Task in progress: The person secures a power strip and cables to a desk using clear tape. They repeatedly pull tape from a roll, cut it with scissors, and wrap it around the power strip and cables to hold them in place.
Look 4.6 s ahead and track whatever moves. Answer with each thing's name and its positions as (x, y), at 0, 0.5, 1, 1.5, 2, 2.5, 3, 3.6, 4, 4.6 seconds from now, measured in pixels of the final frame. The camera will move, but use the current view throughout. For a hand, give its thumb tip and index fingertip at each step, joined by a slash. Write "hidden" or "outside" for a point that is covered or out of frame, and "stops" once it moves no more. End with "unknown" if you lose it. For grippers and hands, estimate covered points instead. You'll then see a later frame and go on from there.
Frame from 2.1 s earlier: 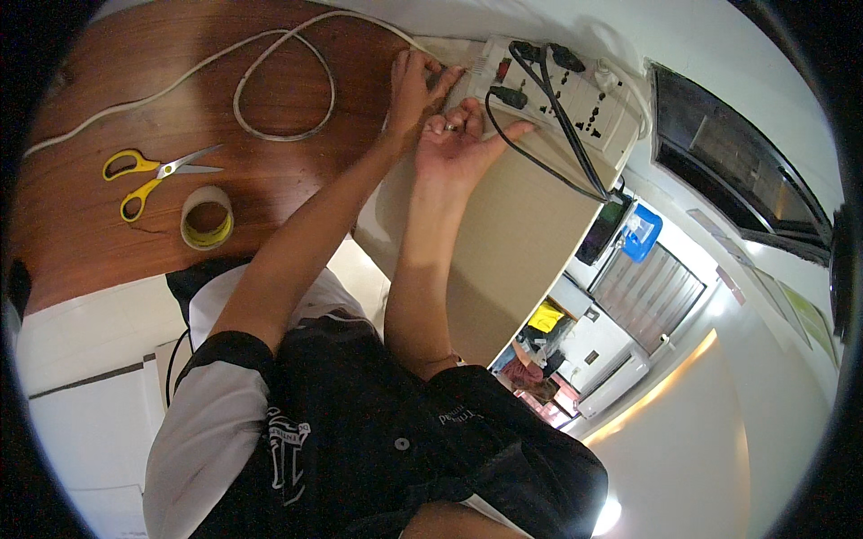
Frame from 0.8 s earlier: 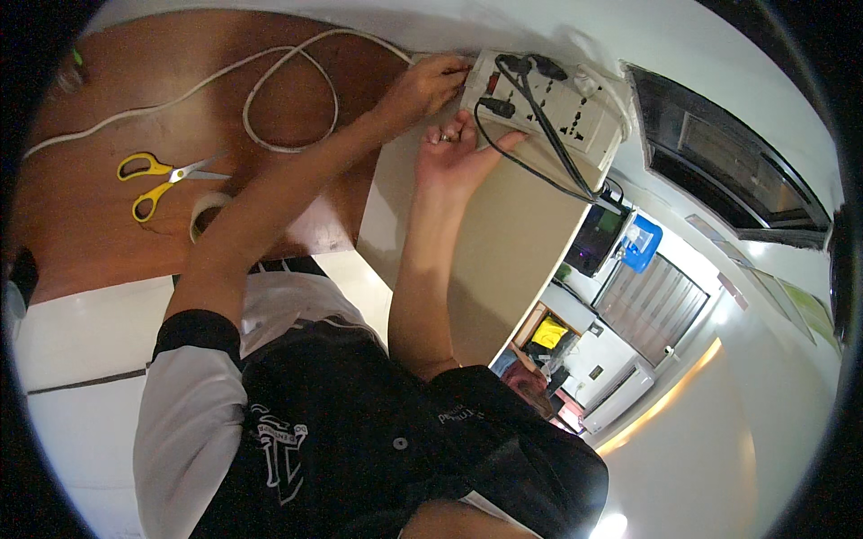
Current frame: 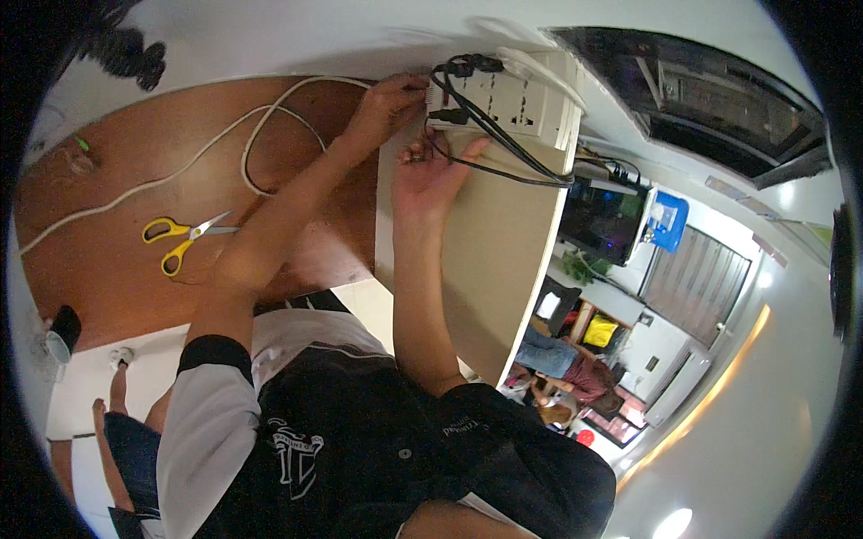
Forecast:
left hand: (417, 107)/(427, 92) (422, 107)/(425, 94) (424, 107)/(429, 94) (418, 107)/(420, 95) (430, 107)/(435, 93) (423, 105)/(425, 93) (424, 102)/(426, 91) (422, 105)/(428, 93) (424, 117)/(439, 83) (415, 128)/(434, 92)
right hand: (492, 147)/(435, 134) (489, 145)/(437, 136) (501, 138)/(442, 123) (502, 132)/(443, 122) (502, 137)/(442, 127) (498, 135)/(437, 121) (498, 137)/(435, 122) (501, 136)/(437, 125) stops

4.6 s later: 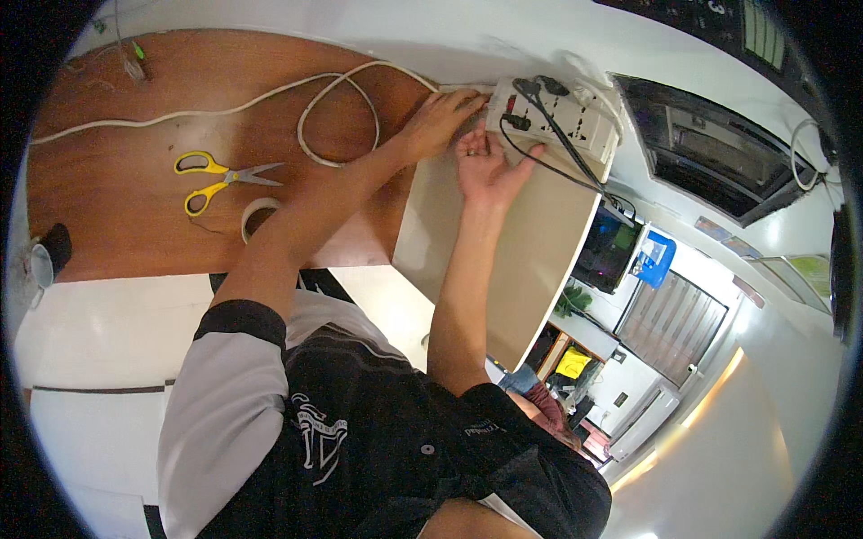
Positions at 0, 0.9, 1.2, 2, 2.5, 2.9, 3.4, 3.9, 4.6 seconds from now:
roll of clear tape: (262, 220) (262, 220) (270, 215) (255, 284) (232, 343) (223, 348) (193, 337) (201, 343) (244, 321)
left hand: (459, 128)/(483, 99) (216, 223)/(230, 205) (256, 250)/(263, 229) (217, 342)/(212, 290) (199, 411)/(188, 365) (186, 411)/(169, 385) (178, 406)/(156, 396) (204, 405)/(163, 391) (223, 373)/(198, 361)
right hand: (545, 147)/(488, 128) (301, 258)/(311, 240) (299, 254)/(311, 233) (210, 377)/(311, 208) (208, 388)/(281, 264) (211, 379)/(254, 293) (198, 362)/(178, 248) (221, 371)/(141, 272) (253, 363)/(228, 232)

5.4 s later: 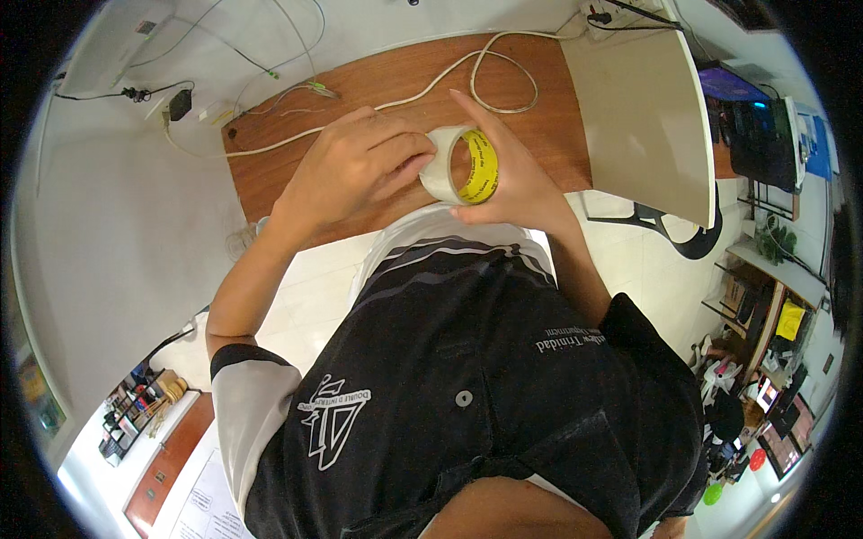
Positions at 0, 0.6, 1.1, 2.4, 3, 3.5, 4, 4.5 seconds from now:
roll of clear tape: (460, 164) (440, 181) (449, 193) (405, 210) (416, 228) (440, 232) (452, 231) (451, 220)
strip of clear tape: hidden hidden hidden (366, 152) (348, 144) (346, 157) (373, 127) (393, 121)
left hand: (419, 167)/(423, 149) (402, 184)/(397, 172) (415, 197)/(414, 186) (350, 144)/(370, 94) (326, 125)/(327, 72) (307, 143)/(316, 73) (349, 134)/(362, 75) (361, 76)/(393, 21)
right hand: (457, 216)/(458, 97) (444, 228)/(432, 154) (440, 228)/(427, 153) (418, 242)/(392, 148) (437, 252)/(388, 160) (445, 234)/(403, 185) (447, 243)/(414, 149) (441, 244)/(439, 98)

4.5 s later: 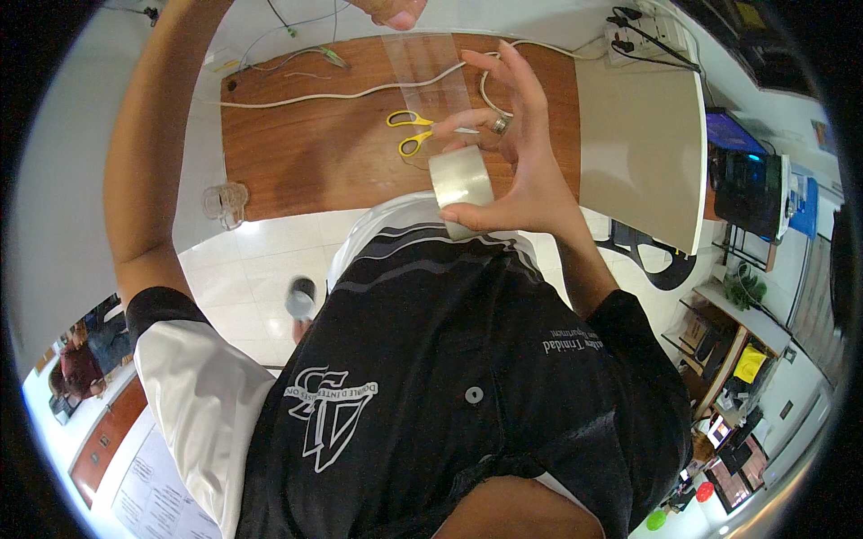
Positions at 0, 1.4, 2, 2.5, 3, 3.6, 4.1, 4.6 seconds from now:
roll of clear tape: (462, 190) (493, 218) (478, 205) (474, 220) (512, 250) (631, 342) (695, 368) (701, 359)
yellow-handled scissors: (418, 131) (393, 150) (387, 158) (414, 163) (414, 152) (485, 128) (528, 145) hidden
strip of clear tape: (429, 81) (510, 116) (482, 121) (481, 126) (554, 168) (692, 310) (726, 364) hidden
left hand: (414, 29)/outside (395, 179)/(402, 159) (370, 191)/(397, 153) (370, 187)/(389, 171) (378, 179)/(401, 149) (439, 141)/(449, 114) (584, 259)/(570, 252) (712, 202)/(716, 186)
right hand: (446, 214)/(475, 72) (490, 186)/(503, 112) (473, 177)/(483, 93) (463, 191)/(472, 111) (521, 224)/(566, 150) (654, 340)/(697, 311) (712, 369)/(727, 362) (715, 354)/(730, 349)

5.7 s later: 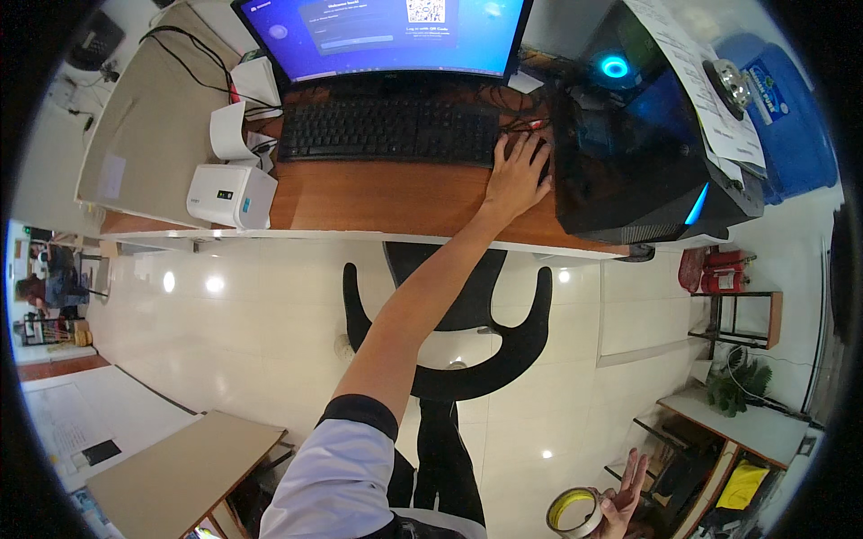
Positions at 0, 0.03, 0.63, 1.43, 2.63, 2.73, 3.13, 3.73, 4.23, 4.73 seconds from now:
roll of clear tape: (576, 512) (576, 512) (559, 510) (553, 510) (552, 509) (552, 508) (555, 512) (541, 517) outside (117, 454)
black computer mouse: (538, 156) (539, 155) (540, 158) (542, 162) (537, 174) (537, 173) (539, 174) (543, 175) (526, 182) (526, 182)
strip of clear tape: hidden hidden hidden hidden (592, 451) (592, 452) (590, 455) (587, 459) (396, 394) (104, 390)
left hand: (549, 178)/(546, 145) (549, 178)/(546, 144) (544, 183)/(547, 148) (542, 186)/(544, 154) (534, 198)/(532, 168) (534, 198)/(532, 167) (535, 198)/(533, 167) (538, 199)/(537, 167) (329, 435)/(378, 437) (100, 372)/(135, 372)
right hand: (602, 497)/(644, 459) (601, 498)/(643, 459) (585, 499)/(623, 453) (573, 499)/(608, 456) (569, 497)/(600, 452) (571, 497)/(601, 453) (572, 498)/(604, 454) (562, 505)/(595, 456) (432, 500)/(408, 454) (135, 438)/(120, 414)

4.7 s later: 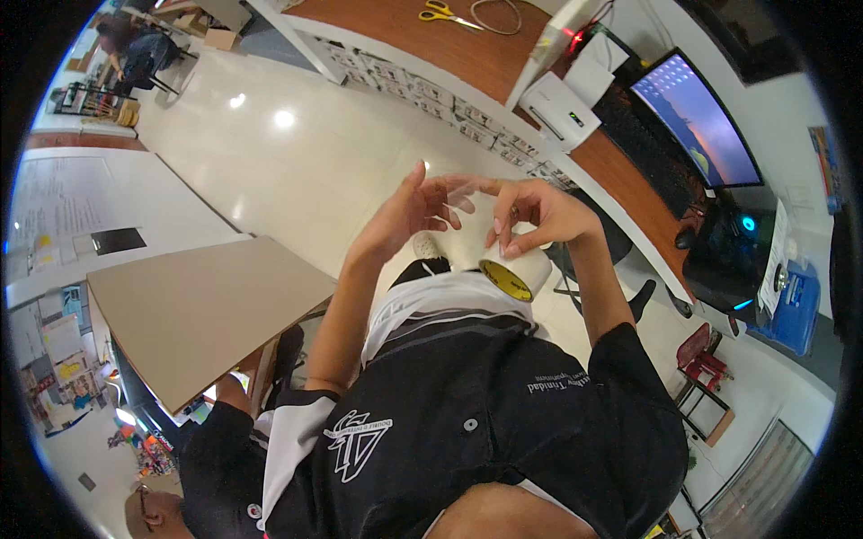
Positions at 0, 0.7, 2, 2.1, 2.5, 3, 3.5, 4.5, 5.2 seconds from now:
roll of clear tape: (515, 271) (440, 62) (440, 45) stops
strip of clear tape: (452, 186) (422, 4) (549, 11) (550, 15) (581, 23) (591, 29) stops
left hand: (417, 159)/(472, 188) outside (543, 0)/outside (549, 4)/(557, 3) (577, 21)/(583, 20) (583, 27)/(590, 24) (588, 22)/(594, 21) (591, 24)/(593, 17) (590, 20)/(593, 14)
right hand: (510, 258)/(501, 228) (431, 51)/(430, 31) (552, 22)/(559, 32) (556, 25)/(564, 36) (530, 29)/(549, 24) (542, 48)/(555, 30) (548, 48)/(559, 33) (565, 57)/(577, 38) (573, 63)/(584, 39)

